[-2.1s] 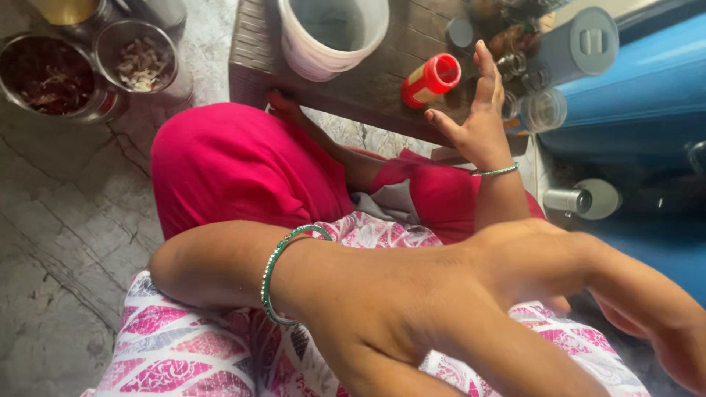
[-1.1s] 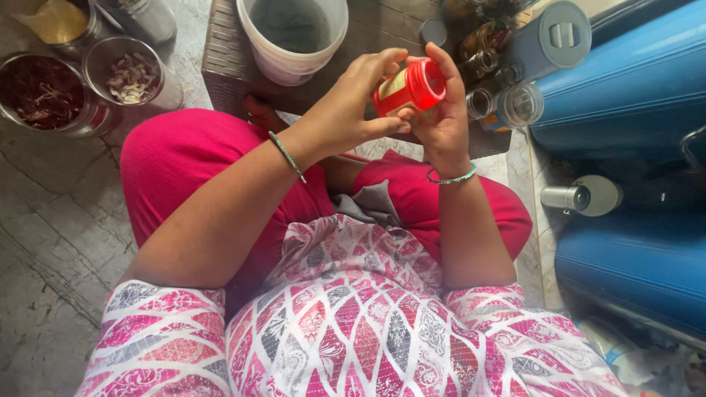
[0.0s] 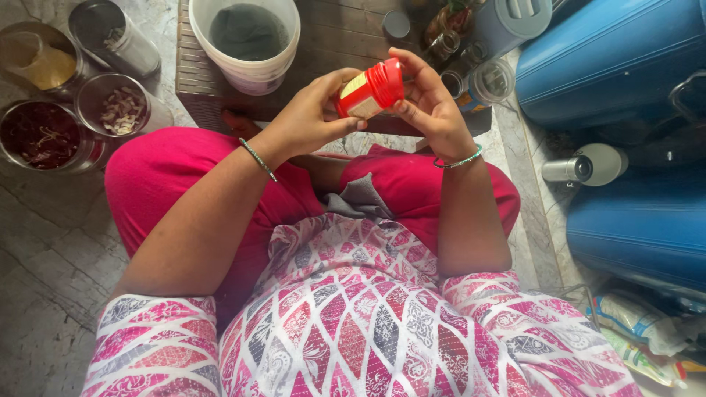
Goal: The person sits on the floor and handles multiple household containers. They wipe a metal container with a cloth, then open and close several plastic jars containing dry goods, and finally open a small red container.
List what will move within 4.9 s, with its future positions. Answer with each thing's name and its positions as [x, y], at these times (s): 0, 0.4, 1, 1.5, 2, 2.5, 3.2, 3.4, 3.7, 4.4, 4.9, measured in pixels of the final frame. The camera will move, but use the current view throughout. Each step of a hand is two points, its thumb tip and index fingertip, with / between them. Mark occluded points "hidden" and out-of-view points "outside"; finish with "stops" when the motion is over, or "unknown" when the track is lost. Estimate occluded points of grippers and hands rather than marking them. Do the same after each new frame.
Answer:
red plastic jar with yellow label: [370, 90] [376, 117] [379, 122] [382, 131] [382, 118] [379, 113] [376, 89] [378, 83] outside outside outside
left hand: [363, 126]/[360, 73] [365, 150]/[375, 99] [368, 151]/[378, 102] [364, 145]/[381, 117] [373, 149]/[383, 102] [372, 143]/[374, 93] [381, 133]/[366, 72] [381, 136]/[356, 69] [377, 156]/[358, 114] [372, 159]/[369, 112] [380, 170]/[376, 115]
right hand: [398, 105]/[397, 52] [406, 137]/[390, 87] [418, 143]/[394, 96] [420, 143]/[399, 109] [409, 126]/[405, 106] [401, 131]/[392, 88] [403, 80]/[386, 72] [400, 55]/[386, 61] [356, 0]/outside [439, 23]/outside [440, 30]/outside

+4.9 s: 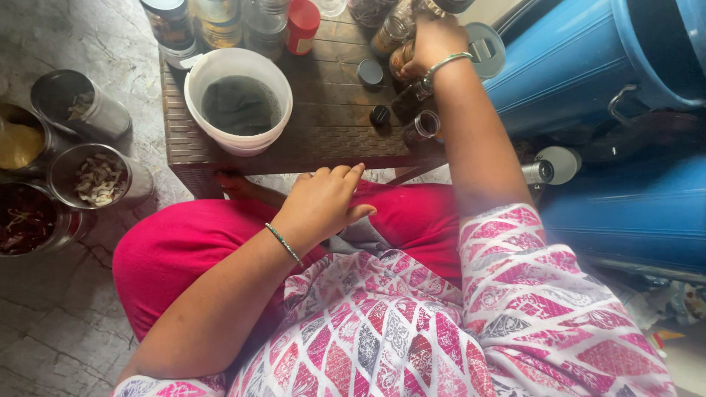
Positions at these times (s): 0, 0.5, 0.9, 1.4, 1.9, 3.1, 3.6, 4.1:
small amber jar with red and green packets: [405, 61] [343, 116] [369, 138] [337, 130] [336, 128] [328, 134] stops
clear glass spice bottle: [409, 100] [409, 100] [409, 100] [409, 100] [409, 100] [414, 108] [383, 173] [370, 182]
black bottle cap: [379, 115] [379, 115] [379, 115] hidden hidden [423, 90] [411, 154] [399, 160]
left hand: [369, 212]/[358, 162] [359, 152]/[323, 95] [371, 166]/[354, 130] [347, 149]/[316, 119] [347, 157]/[311, 103] [374, 201]/[357, 129] [377, 190]/[367, 146] [372, 192]/[361, 156]
right hand: [404, 73]/[418, 11] [357, 128]/[347, 49] [444, 75]/[424, 41] [380, 117]/[370, 107] [438, 81]/[460, 57] [410, 107]/[410, 71] [398, 176]/[382, 135] [392, 178]/[380, 142]

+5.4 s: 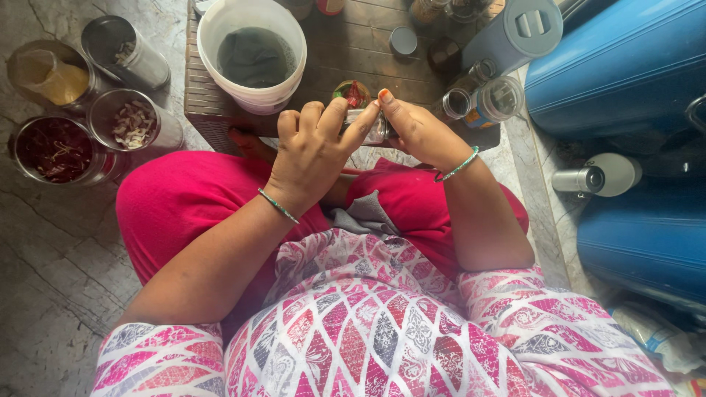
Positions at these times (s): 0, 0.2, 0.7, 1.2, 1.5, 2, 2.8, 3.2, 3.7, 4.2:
clear glass spice bottle: [365, 126] [371, 123] [365, 169] [366, 138] [363, 134] [361, 152] [372, 130] [379, 23] [365, 4] [341, 6]
black bottle cap: hidden hidden [412, 146] [408, 138] [406, 134] [402, 126] hidden hidden hidden hidden
left hand: [343, 132]/[374, 100] [369, 142]/[379, 100] [373, 171]/[389, 172] [379, 159]/[363, 112] [373, 154]/[355, 110] [366, 142]/[381, 157] [393, 156]/[363, 87] [393, 157]/[358, 63] [403, 185]/[399, 110] [371, 177]/[368, 124]
right hand: [388, 93]/[368, 118] [389, 102]/[386, 109] [396, 166]/[402, 130] [381, 97]/[388, 108] [375, 96]/[388, 111] [412, 155]/[389, 113] [391, 97]/[405, 111] outside/[426, 1] [372, 8]/[389, 7] [363, 41]/[359, 19]

